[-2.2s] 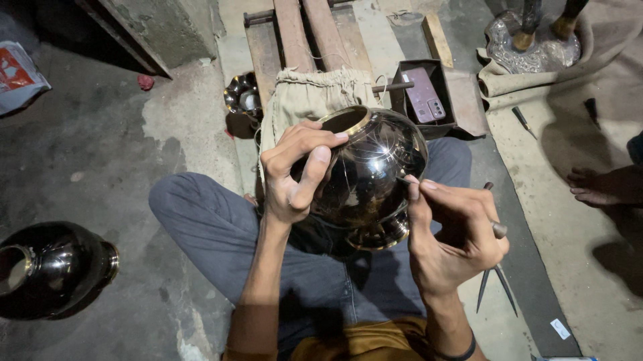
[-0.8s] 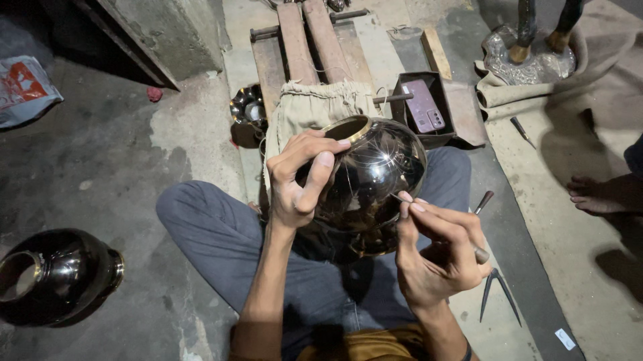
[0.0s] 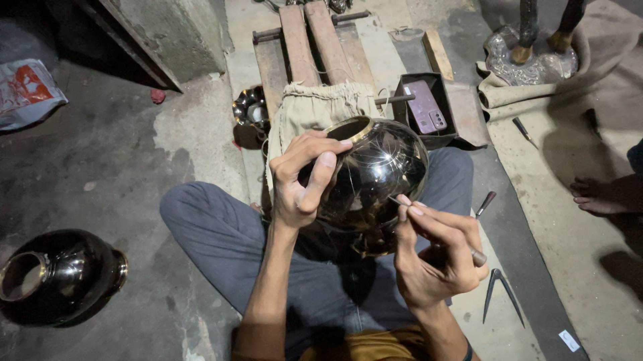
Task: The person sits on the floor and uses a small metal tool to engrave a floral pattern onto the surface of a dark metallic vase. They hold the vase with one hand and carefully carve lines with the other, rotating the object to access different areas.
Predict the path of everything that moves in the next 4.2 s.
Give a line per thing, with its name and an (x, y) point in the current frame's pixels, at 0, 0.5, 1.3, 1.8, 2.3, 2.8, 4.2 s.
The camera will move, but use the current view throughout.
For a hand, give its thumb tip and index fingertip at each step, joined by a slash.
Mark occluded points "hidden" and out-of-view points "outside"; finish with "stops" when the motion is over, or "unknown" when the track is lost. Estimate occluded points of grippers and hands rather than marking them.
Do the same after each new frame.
dark engraved metal vase with brass rim: (371, 180) (371, 180) (378, 176) (375, 176) (381, 170) stops
slim metal engraving tool: (438, 230) (463, 238) (457, 171) (427, 214) (440, 169) (439, 170) (432, 167)
left hand: (329, 157)/(342, 143) (328, 158)/(341, 144) (350, 140)/(360, 132) (348, 137)/(360, 131) (356, 129)/(369, 122) (360, 128)/(372, 121) (361, 128)/(375, 119)
right hand: (402, 206)/(415, 208) (428, 217)/(436, 229) (434, 147)/(452, 182) (366, 197)/(399, 216) (412, 194)/(413, 176) (409, 191)/(409, 171) (411, 194)/(404, 178)

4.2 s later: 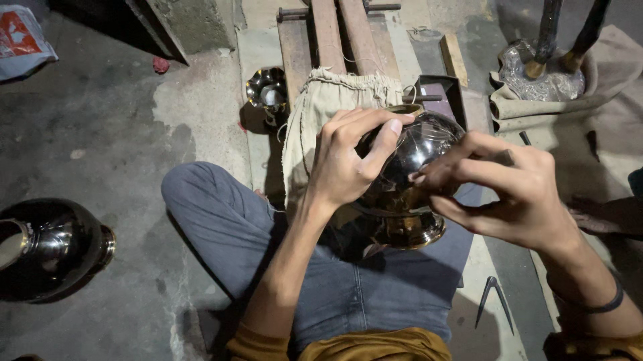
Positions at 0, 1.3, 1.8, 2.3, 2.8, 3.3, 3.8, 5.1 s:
dark engraved metal vase with brass rim: (407, 168) (415, 180) (415, 182) (414, 183) (413, 183) (415, 183) (416, 182) (414, 177)
slim metal engraving tool: (462, 170) (502, 179) (505, 185) (507, 188) (505, 191) (504, 203) (502, 215) (478, 243)
left hand: (396, 123)/(408, 116) (393, 154)/(404, 145) (391, 157)/(400, 148) (390, 158)/(402, 149) (390, 158)/(402, 148) (393, 157)/(404, 150) (394, 156)/(404, 148) (390, 148)/(402, 139)
right hand: (435, 196)/(432, 179) (467, 177)/(482, 172) (463, 178)/(478, 165) (460, 180)/(473, 176) (456, 180)/(471, 180) (459, 187)/(474, 188) (460, 196)/(474, 202) (438, 218)/(456, 229)

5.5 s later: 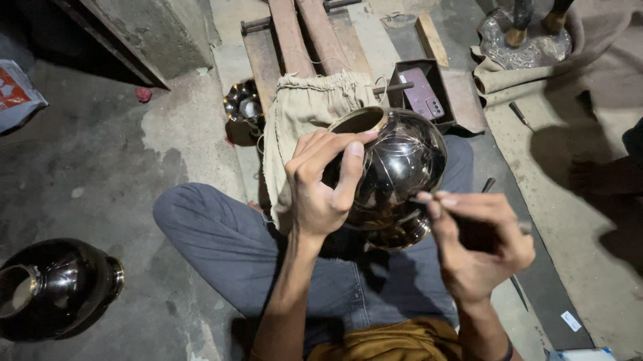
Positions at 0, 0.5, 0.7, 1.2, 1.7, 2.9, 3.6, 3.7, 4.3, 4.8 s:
slim metal engraving tool: (469, 214) (474, 183) (474, 183) (473, 194) (466, 205) (459, 214) (457, 215) (451, 223) (476, 167) (476, 161)
right hand: (432, 197)/(446, 197) (432, 175)/(444, 170) (431, 176)/(443, 173) (429, 184)/(443, 183) (423, 192)/(435, 192) (417, 198)/(430, 200) (416, 197)/(428, 202) (412, 207)/(425, 210) (433, 162)/(447, 153) (430, 157)/(442, 152)

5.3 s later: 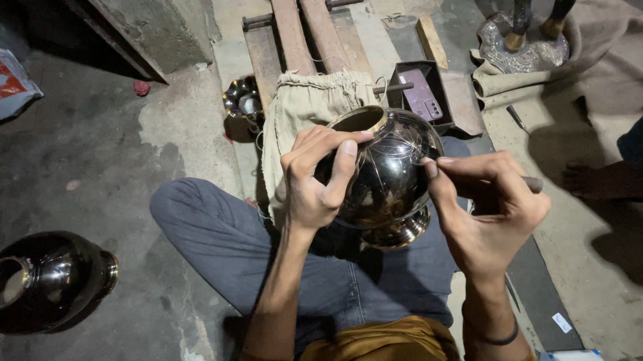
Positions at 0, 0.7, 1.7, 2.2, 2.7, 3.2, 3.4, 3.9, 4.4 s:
slim metal engraving tool: (477, 174) (471, 200) (463, 208) (454, 217) (452, 223) (446, 227) (447, 225) (461, 182) (437, 149)
left hand: (350, 143)/(363, 136) (350, 142)/(363, 135) (347, 138)/(361, 130) (346, 136)/(360, 128) (348, 138)/(361, 129) (347, 136)/(361, 126) (347, 134)/(360, 124) (352, 131)/(363, 124) (348, 124)/(365, 124)
right hand: (432, 165)/(444, 168) (430, 182)/(442, 188) (422, 189)/(437, 193) (417, 196)/(430, 203) (414, 200)/(427, 210) (409, 202)/(423, 213) (407, 200)/(424, 208) (444, 184)/(452, 180) (397, 169)/(398, 150)

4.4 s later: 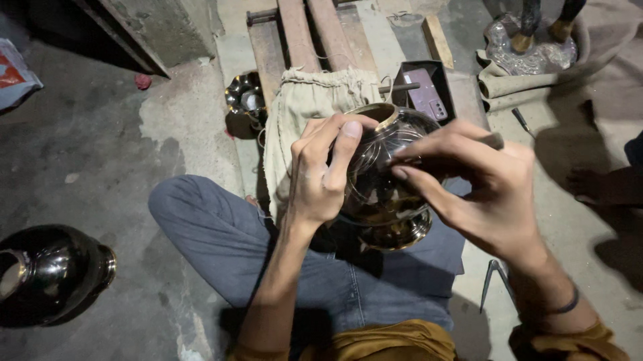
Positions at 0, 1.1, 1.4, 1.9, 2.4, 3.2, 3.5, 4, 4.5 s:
slim metal engraving tool: (444, 151) (424, 140) (422, 142) (422, 140) (421, 140) (426, 146) (429, 148) (446, 158) (451, 163)
right hand: (402, 171)/(404, 151) (402, 175)/(389, 149) (416, 189)/(388, 138) (418, 184)/(395, 142) (418, 179)/(394, 135) (421, 194)/(386, 166) (423, 193)/(395, 160) (432, 198)/(417, 167) (437, 200)/(427, 160)

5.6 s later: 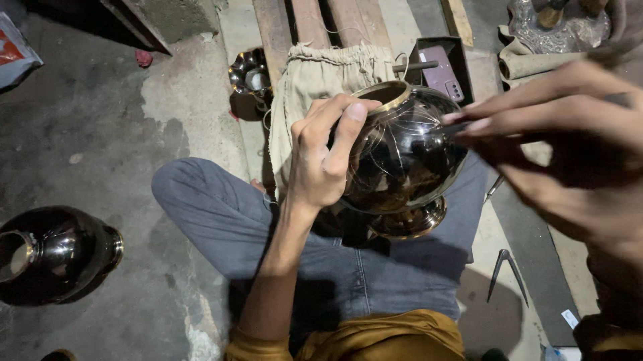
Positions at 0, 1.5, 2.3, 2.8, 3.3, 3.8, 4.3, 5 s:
slim metal engraving tool: (532, 114) (429, 125) (431, 130) (437, 133) (451, 142) (463, 152) (479, 165) (519, 171)
right hand: (479, 159)/(483, 129) (407, 161)/(404, 138) (410, 170)/(405, 151) (417, 175)/(412, 157) (434, 185)/(433, 161) (452, 196)/(446, 158) (457, 203)/(455, 176) (480, 200)/(489, 190)

